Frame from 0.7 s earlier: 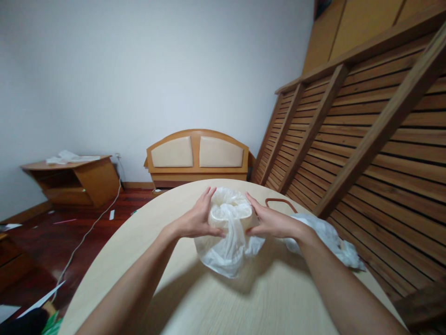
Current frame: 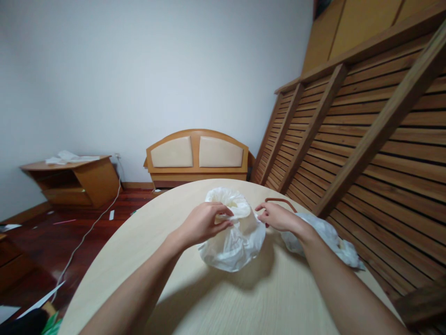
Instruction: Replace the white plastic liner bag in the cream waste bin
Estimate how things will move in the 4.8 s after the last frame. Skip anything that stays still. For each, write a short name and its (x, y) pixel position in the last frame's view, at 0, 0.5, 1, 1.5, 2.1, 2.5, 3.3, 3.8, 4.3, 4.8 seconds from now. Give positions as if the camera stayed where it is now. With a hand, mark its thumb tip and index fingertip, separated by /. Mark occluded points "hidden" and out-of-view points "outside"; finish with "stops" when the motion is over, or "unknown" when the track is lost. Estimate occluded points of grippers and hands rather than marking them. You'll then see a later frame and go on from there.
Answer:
white plastic liner bag: (233, 233) (229, 214) (227, 216) (226, 223) (220, 224) (219, 223) (220, 222) (220, 226) (223, 227) (224, 227)
cream waste bin: (231, 225) (225, 221) (223, 221) (225, 220) (222, 221) (220, 222) (219, 220) (221, 223) stops
left hand: (233, 223)/(231, 219) (221, 210)/(220, 211) (224, 213)/(223, 211) (227, 212)/(217, 185) (221, 228)/(195, 196) (219, 243)/(192, 209) (213, 234)/(194, 208) (211, 234)/(194, 210) (203, 225)/(200, 210) (205, 235)/(198, 207)
right hand: (258, 218)/(254, 212) (258, 195)/(262, 190) (258, 203)/(254, 201) (229, 217)/(241, 185) (227, 231)/(234, 202) (228, 239)/(231, 213) (240, 224)/(240, 205) (232, 223)/(235, 204) (237, 220)/(243, 200) (237, 219)/(240, 199)

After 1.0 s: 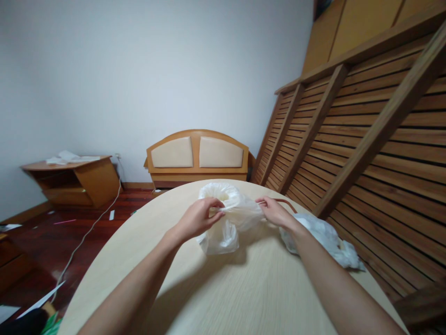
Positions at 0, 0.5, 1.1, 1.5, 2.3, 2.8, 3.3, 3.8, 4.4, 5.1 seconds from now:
white plastic liner bag: (227, 216) (225, 223) (220, 224) (218, 223) (220, 222) (220, 226) (222, 228) (223, 227) (225, 226) (230, 238)
cream waste bin: (223, 221) (225, 220) (221, 221) (220, 222) (219, 220) (221, 223) (223, 225) (223, 224) (226, 224) (227, 231)
left hand: (224, 213)/(223, 211) (226, 212)/(217, 185) (220, 228)/(195, 196) (218, 243)/(192, 208) (212, 234)/(193, 208) (211, 234)/(194, 210) (203, 225)/(200, 210) (204, 235)/(197, 207) (207, 201)/(218, 190) (222, 225)/(225, 199)
right hand: (258, 203)/(253, 201) (229, 217)/(241, 185) (227, 231)/(233, 202) (228, 239)/(231, 213) (239, 224)/(240, 205) (232, 223)/(234, 204) (237, 220)/(243, 200) (237, 219)/(240, 199) (243, 213)/(237, 212) (219, 218)/(222, 219)

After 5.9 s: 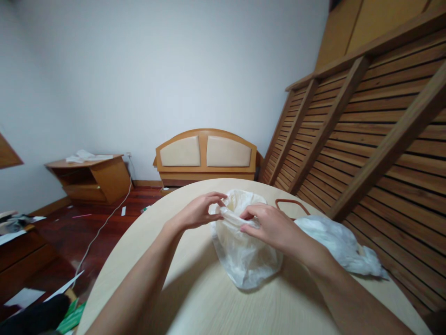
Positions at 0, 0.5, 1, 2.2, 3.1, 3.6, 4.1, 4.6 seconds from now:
white plastic liner bag: (245, 241) (246, 240) (245, 240) (249, 233) (247, 240) (247, 236) (244, 227) (238, 225)
cream waste bin: (243, 235) (243, 235) (244, 234) (245, 229) (243, 229) (242, 228) (240, 224) (239, 224)
left hand: (226, 218)/(226, 212) (232, 223)/(231, 217) (228, 219)/(229, 213) (236, 216)/(235, 214) (238, 220)/(235, 215) (245, 227)/(241, 214) (232, 207)/(233, 204) (231, 204)/(232, 199)
right hand: (242, 226)/(241, 223) (248, 226)/(244, 224) (239, 226)/(237, 217) (256, 220)/(263, 213) (246, 229)/(250, 192) (246, 229)/(260, 192) (249, 224)/(266, 232) (242, 220)/(256, 221)

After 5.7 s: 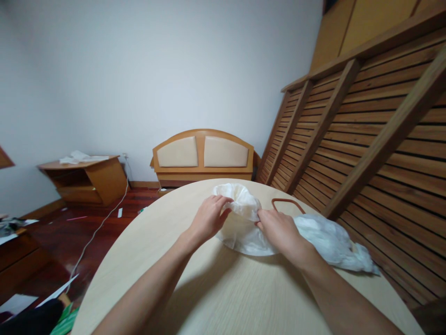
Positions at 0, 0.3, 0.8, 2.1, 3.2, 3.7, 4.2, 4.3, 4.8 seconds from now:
white plastic liner bag: (241, 221) (241, 224) (242, 225) (248, 249) (248, 251) stops
cream waste bin: (238, 221) (238, 221) (237, 222) (237, 240) stops
left hand: (229, 209)/(233, 204) (229, 213)/(233, 208) (230, 219)/(232, 215) (227, 219)/(235, 205) (227, 212)/(234, 210) (226, 211)/(231, 210) (231, 214)/(232, 201) (227, 212)/(229, 203) (230, 207)/(233, 206)
right hand: (260, 220)/(261, 222) (252, 224)/(264, 224) (250, 230)/(260, 232) (244, 208)/(242, 210) (251, 210)/(251, 216) (245, 211)/(239, 201) (248, 207)/(241, 209) (249, 206)/(243, 209) (242, 210)/(233, 204)

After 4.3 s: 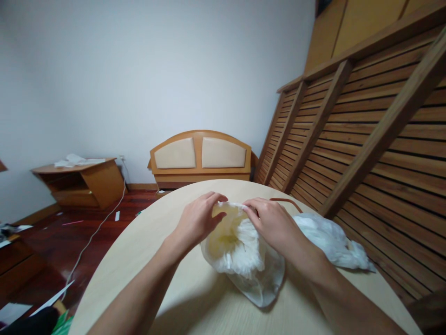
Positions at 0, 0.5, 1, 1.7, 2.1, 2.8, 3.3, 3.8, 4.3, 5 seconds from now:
white plastic liner bag: (244, 254) (243, 255) (245, 254) (246, 255) (249, 259) (252, 263) (251, 264) (245, 256) (243, 254) (240, 254)
left hand: (223, 213)/(226, 204) (227, 208)/(230, 207) (216, 207)/(220, 205) (216, 210)/(222, 201) (219, 210)/(226, 201) (221, 210)/(224, 203) (233, 214)/(236, 204) (224, 206)/(227, 205) (235, 216)/(238, 196) (228, 210)/(235, 202)
right hand: (245, 207)/(239, 210) (238, 211)/(229, 205) (244, 205)/(240, 208) (252, 202)/(249, 211) (242, 207)/(237, 200) (251, 205)/(245, 204) (240, 207)/(237, 207) (245, 214)/(242, 205) (242, 211)/(235, 199) (239, 210)/(234, 205)

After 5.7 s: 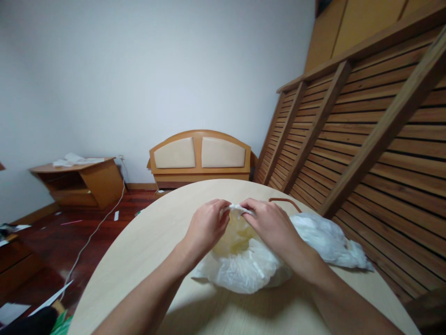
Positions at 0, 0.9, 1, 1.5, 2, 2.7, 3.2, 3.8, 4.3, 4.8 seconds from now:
white plastic liner bag: (240, 255) (234, 250) (234, 250) (241, 228) (245, 228) (250, 234) (242, 227) (234, 225) (246, 232) (237, 248)
cream waste bin: (236, 247) (235, 238) (234, 238) (242, 224) (245, 225) (248, 230) (240, 220) (233, 213) (242, 222) (233, 241)
left hand: (226, 213)/(232, 211) (225, 209)/(225, 211) (225, 209)/(225, 211) (227, 208)/(227, 210) (230, 212)/(230, 214) (233, 216)/(234, 218) (222, 204)/(220, 209) (210, 197)/(208, 202) (229, 216)/(217, 213) (222, 208)/(224, 206)
right hand: (245, 213)/(237, 210) (235, 226)/(235, 233) (234, 226)/(235, 234) (235, 240)/(231, 244) unknown

